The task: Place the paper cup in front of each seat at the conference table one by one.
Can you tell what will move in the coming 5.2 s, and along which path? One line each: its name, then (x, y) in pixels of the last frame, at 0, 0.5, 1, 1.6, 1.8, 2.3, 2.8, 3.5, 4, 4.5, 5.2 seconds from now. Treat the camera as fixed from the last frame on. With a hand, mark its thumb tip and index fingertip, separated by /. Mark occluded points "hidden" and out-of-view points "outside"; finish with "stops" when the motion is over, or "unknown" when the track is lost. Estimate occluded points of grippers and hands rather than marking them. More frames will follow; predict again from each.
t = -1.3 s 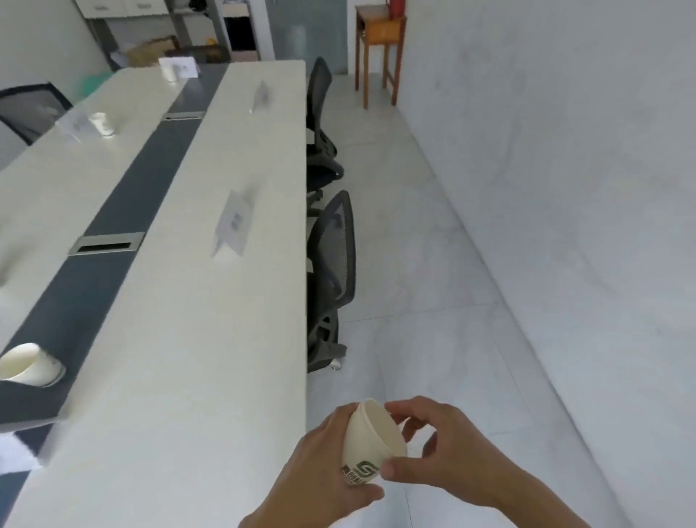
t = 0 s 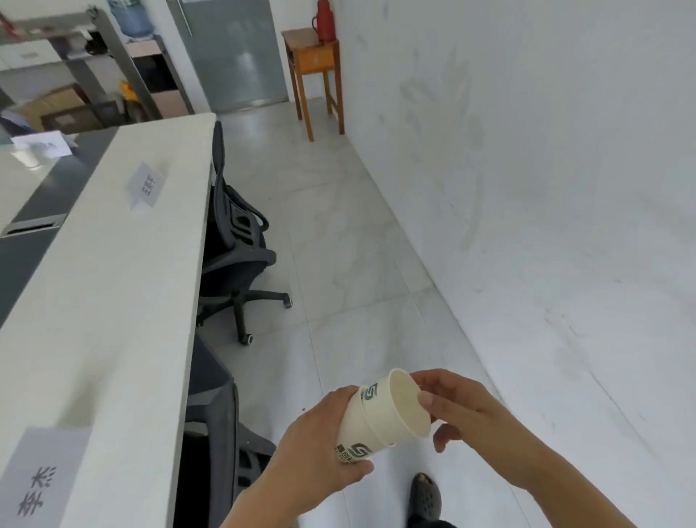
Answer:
white paper cup with logo: (396, 408) (289, 270) (205, 185) (113, 221) (68, 259) outside outside stops
white paper cup with logo: (364, 430) (274, 289) (166, 234) (119, 251) (103, 287) (5, 389) outside (24, 289) (204, 182) (280, 127) (303, 72)
left hand: (377, 466)/(370, 391) (292, 302)/(271, 269) (183, 239)/(158, 227) (147, 244)/(106, 251) (131, 271)/(89, 291) (38, 364)/outside (13, 405)/outside (50, 288)/(6, 285) (218, 188)/(197, 172) (288, 131)/(278, 120) (307, 75)/(304, 67)
right hand: (414, 398)/(402, 389) (298, 251)/(299, 254) (213, 169)/(217, 171) (107, 209)/(114, 203) (58, 248)/(66, 239) outside outside (56, 262)/(61, 265) (234, 178)/(234, 182) (303, 128)/(303, 127) (311, 76)/(314, 78)

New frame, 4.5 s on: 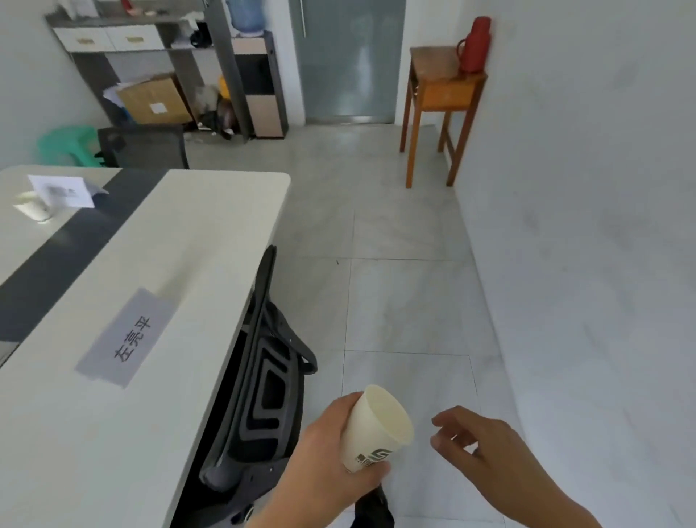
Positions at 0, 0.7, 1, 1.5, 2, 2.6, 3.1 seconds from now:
white paper cup with logo: (375, 429) (449, 203) (438, 151) (358, 118) (277, 119) (199, 159) (105, 233)
left hand: (391, 464)/(374, 393) (457, 217)/(453, 190) (435, 162)/(425, 149) (348, 156)/(339, 160) (282, 143)/(270, 156) (265, 137)/(253, 150) (233, 194)/(221, 212)
right hand: (431, 437)/(431, 430) (461, 207)/(465, 215) (452, 143)/(458, 146) (364, 110)/(370, 110) (278, 112)/(285, 108) (189, 151)/(196, 149) (93, 220)/(99, 223)

